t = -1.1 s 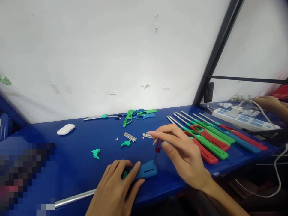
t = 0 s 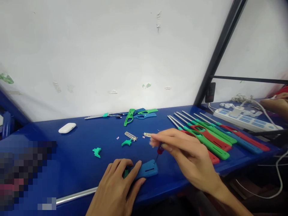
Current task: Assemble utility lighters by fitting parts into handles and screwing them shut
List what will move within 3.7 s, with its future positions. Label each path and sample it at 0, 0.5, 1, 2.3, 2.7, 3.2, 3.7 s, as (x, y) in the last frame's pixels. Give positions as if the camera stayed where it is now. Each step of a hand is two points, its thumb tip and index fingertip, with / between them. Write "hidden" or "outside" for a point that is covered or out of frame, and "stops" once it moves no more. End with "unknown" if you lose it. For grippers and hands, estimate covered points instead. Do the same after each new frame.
assembled blue utility lighter: (135, 173) (135, 173) (136, 173) (134, 173) (135, 174) (182, 146) (210, 129)
purple-handled screwdriver: (160, 149) (159, 148) (159, 148) (166, 150) (174, 148) (170, 147) (170, 147)
right hand: (162, 144)/(148, 137) (158, 148)/(151, 140) (160, 143)/(149, 133) (164, 148)/(166, 144) (176, 149)/(177, 148) unknown

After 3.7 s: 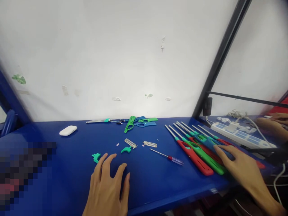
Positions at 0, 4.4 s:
assembled blue utility lighter: (208, 142) (201, 145)
blue handle half shell: (140, 118) (143, 188)
left hand: (126, 173)/(126, 165) (117, 193)/(125, 186)
right hand: (214, 146)/(213, 148) (154, 186)/(147, 177)

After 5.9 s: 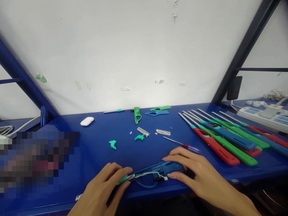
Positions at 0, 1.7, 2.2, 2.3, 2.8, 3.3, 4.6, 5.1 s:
metal lighter barrel with green collar and wires: (122, 179) (121, 179) (122, 176) (122, 176) (122, 175) (120, 177) (121, 176) (128, 174)
left hand: (128, 179)/(134, 169) (118, 187)/(131, 178) (126, 176)/(129, 169) (126, 176)/(129, 172) (126, 174)/(128, 173) (126, 176)/(127, 183) (138, 165)/(147, 166) (132, 152)/(136, 150)
right hand: (169, 171)/(162, 163) (169, 171)/(161, 162) (169, 170)/(162, 163) (169, 170)/(162, 163) (169, 171)/(161, 163) (169, 171)/(161, 163) (162, 168)/(159, 168) (161, 171)/(159, 172)

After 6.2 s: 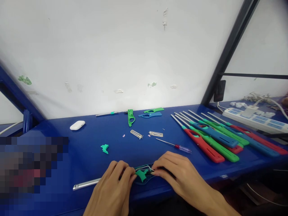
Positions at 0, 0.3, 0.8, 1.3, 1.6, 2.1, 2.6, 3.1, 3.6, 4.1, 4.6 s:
metal lighter barrel with green collar and wires: (110, 178) (111, 177) (111, 179) (113, 180) (113, 180) (113, 177) stops
left hand: (126, 174)/(135, 176) (126, 173)/(135, 176) (129, 174)/(137, 181) (132, 176)/(140, 181) (132, 175)/(139, 181) (125, 174)/(140, 169) (128, 170)/(140, 170) (125, 171)/(139, 167) (132, 175)/(143, 167) (137, 179)/(146, 168) (135, 178)/(145, 168)

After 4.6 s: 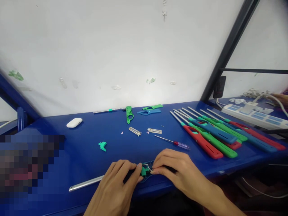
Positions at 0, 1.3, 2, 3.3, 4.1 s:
left hand: (133, 175)/(143, 165) (130, 176)/(145, 166) (119, 167)/(128, 169) (117, 171)/(124, 165) (124, 137)/(121, 130)
right hand: (153, 169)/(153, 173) (154, 175)/(152, 178) (154, 176)/(150, 173) (158, 171)/(153, 171) (155, 128)/(155, 132)

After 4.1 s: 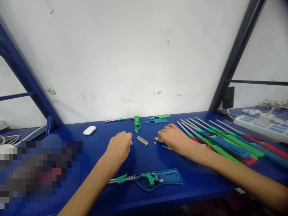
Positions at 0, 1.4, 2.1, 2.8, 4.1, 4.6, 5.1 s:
blue handle half shell: (162, 178) (162, 178) (162, 178) (162, 178) (157, 180) stops
clear fuel tank: (159, 139) (151, 144) (149, 146) (144, 148) (162, 177) (161, 182) (161, 185)
tiny white plastic part: (131, 143) (139, 142) (141, 147) (138, 150) hidden hidden hidden
left hand: (132, 146)/(130, 139) (138, 143)/(140, 143) (141, 144)/(127, 148) (139, 148)/(119, 161) (145, 173)/(153, 176) (145, 173)/(150, 180) (144, 172)/(148, 179)
right hand: (162, 139)/(162, 142) (152, 147)/(143, 147) (151, 148)/(145, 146) (150, 147)/(142, 152) (163, 169)/(160, 175) (158, 170)/(163, 177) (158, 171)/(162, 178)

